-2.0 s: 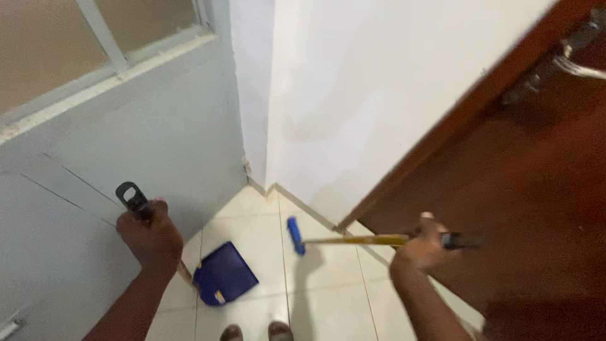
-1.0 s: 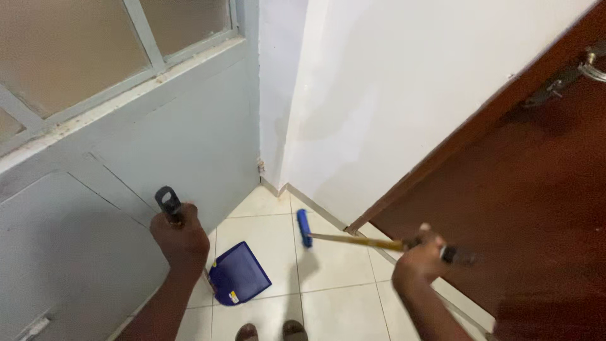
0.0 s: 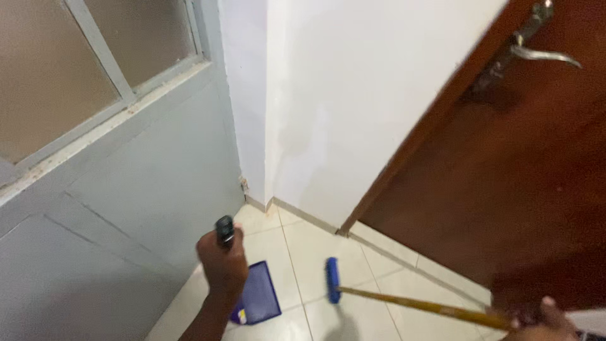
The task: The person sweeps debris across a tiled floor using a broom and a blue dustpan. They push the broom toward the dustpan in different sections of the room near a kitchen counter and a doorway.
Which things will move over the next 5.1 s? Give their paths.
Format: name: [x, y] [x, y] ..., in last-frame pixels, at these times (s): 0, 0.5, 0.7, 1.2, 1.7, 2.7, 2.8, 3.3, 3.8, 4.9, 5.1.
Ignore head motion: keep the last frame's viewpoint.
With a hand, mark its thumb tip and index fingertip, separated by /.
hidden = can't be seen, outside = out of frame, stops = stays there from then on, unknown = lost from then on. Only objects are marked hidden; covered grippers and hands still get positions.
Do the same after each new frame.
blue long-handled dustpan: [256, 295] [305, 335] [317, 338] outside outside outside outside outside outside outside outside
blue broom with yellow handle: [440, 309] outside outside outside outside hidden hidden hidden outside outside outside
left hand: [239, 226]/[239, 247] [278, 248]/[279, 262] [279, 245]/[278, 259] [285, 243]/[277, 249] [295, 262]/[282, 287] outside outside outside outside outside outside
right hand: [478, 277]/[473, 282] outside outside outside outside unknown

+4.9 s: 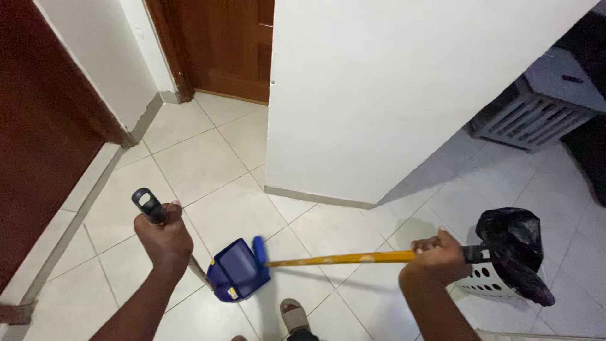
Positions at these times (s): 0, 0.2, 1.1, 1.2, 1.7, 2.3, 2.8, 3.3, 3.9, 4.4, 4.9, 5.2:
blue long-handled dustpan: [237, 271] [237, 273] [227, 275] [226, 273] [232, 269] [300, 272] [358, 281] [361, 290] [352, 302] [358, 308] [353, 302] [352, 299]
blue broom with yellow handle: [365, 258] [383, 250] [389, 258] [388, 258] [374, 271] [472, 309] outside outside outside outside outside outside
left hand: [176, 203]/[173, 231] [176, 205]/[180, 221] [176, 213]/[173, 239] [178, 212]/[171, 240] [174, 223]/[173, 246] [273, 203]/[265, 227] [357, 204]/[347, 223] [381, 221]/[366, 235] [371, 213]/[363, 218] [371, 218]/[360, 232] [371, 217]/[353, 231] [369, 216]/[353, 230]
right hand: [435, 231]/[434, 236] [444, 232]/[439, 243] [461, 246]/[448, 257] [443, 246]/[434, 255] [410, 236]/[406, 260] [591, 310]/[558, 304] outside outside outside outside outside outside

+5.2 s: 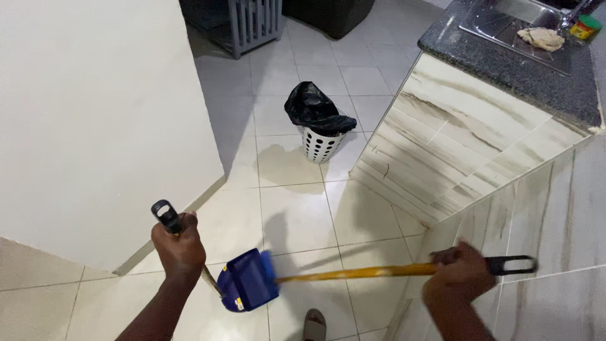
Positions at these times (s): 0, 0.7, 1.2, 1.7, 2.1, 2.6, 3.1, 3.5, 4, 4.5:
blue long-handled dustpan: [246, 281] [237, 285] [231, 287] [237, 287] [235, 291] [229, 293] [215, 296] [163, 298] [158, 247] [134, 234]
blue broom with yellow handle: [393, 271] [356, 286] [406, 265] [327, 291] [373, 281] [336, 301] [383, 277] [379, 257] [320, 187] [283, 138]
left hand: [192, 215]/[191, 241] [190, 214]/[188, 239] [191, 214]/[186, 240] [196, 211]/[192, 234] [192, 216]/[190, 237] [199, 219]/[194, 244] [164, 229]/[165, 256] [104, 227]/[107, 253] [60, 196]/[73, 216] [10, 204]/[27, 223]
right hand: [467, 244]/[462, 245] [421, 261]/[416, 263] [471, 254]/[467, 261] [368, 268]/[367, 286] [435, 249]/[437, 254] [388, 284]/[381, 288] [441, 249]/[430, 252] [434, 223]/[433, 233] [361, 149]/[365, 154] [302, 96]/[315, 98]

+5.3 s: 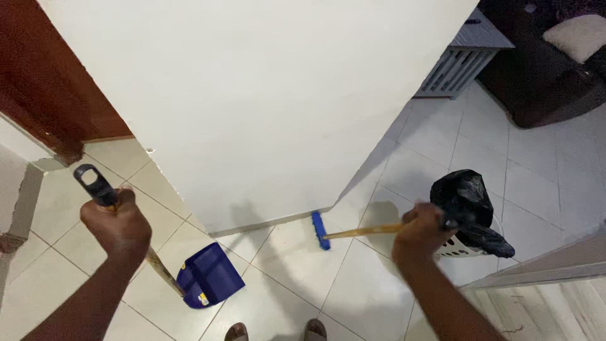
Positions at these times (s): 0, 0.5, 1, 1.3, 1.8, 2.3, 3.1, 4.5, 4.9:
blue long-handled dustpan: [209, 276] [200, 284] [185, 291] [172, 282] [162, 292] [150, 300] [134, 299] [133, 312] outside
blue broom with yellow handle: [382, 229] [303, 279] [360, 247] [322, 251] [297, 253] [263, 265] [280, 251] [308, 274] [366, 282]
left hand: [129, 193]/[120, 201] [130, 199]/[128, 218] [111, 206]/[111, 232] [90, 203]/[93, 226] [82, 216]/[82, 243] [66, 223]/[67, 252] [26, 225]/[29, 245] [50, 256]/[55, 281] [61, 275]/[52, 314]
right hand: [422, 200]/[428, 211] [334, 250]/[341, 275] [410, 216]/[410, 225] [353, 233]/[350, 239] [343, 209]/[345, 227] [308, 227]/[303, 245] [319, 222]/[314, 236] [378, 227]/[379, 234] [416, 243]/[418, 246]

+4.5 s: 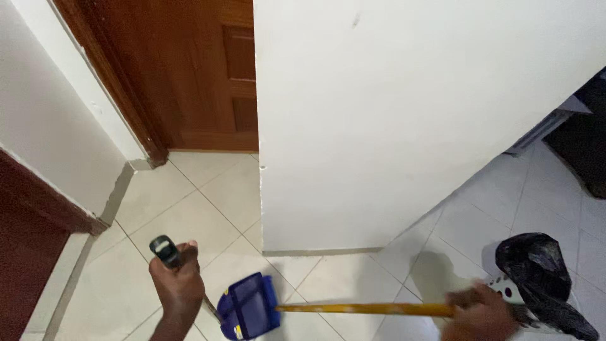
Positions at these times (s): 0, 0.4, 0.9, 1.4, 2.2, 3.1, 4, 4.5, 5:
blue long-handled dustpan: [246, 307] [250, 335] outside outside outside outside outside outside outside
blue broom with yellow handle: [393, 309] [449, 331] outside outside outside outside outside outside outside
left hand: [193, 242]/[195, 264] [201, 259]/[192, 292] [195, 280]/[194, 307] [180, 282]/[167, 315] [184, 279]/[170, 309] [185, 279]/[172, 307] [180, 289]/[171, 314] [175, 295]/[165, 325] [176, 292]/[162, 325]
right hand: [475, 274]/[476, 281] [511, 300]/[514, 304] outside outside outside outside outside outside outside

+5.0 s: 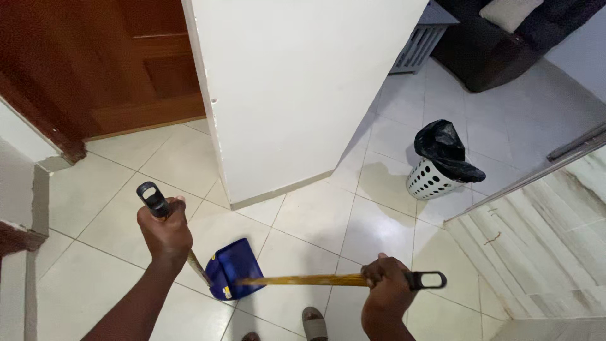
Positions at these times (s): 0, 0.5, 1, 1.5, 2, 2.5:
blue long-handled dustpan: [233, 270] [231, 266] [236, 263] [293, 254] [444, 228] [558, 230]
blue broom with yellow handle: [331, 280] [391, 256] [355, 269] [445, 283] [591, 316] outside
left hand: [181, 199]/[181, 224] [181, 196]/[177, 222] [183, 198]/[186, 215] [271, 172]/[271, 186] [435, 154]/[430, 159] [579, 163]/[566, 165]
right hand: [385, 254]/[385, 275] [451, 240]/[442, 241] [411, 242]/[408, 255] [499, 274]/[504, 265] outside outside

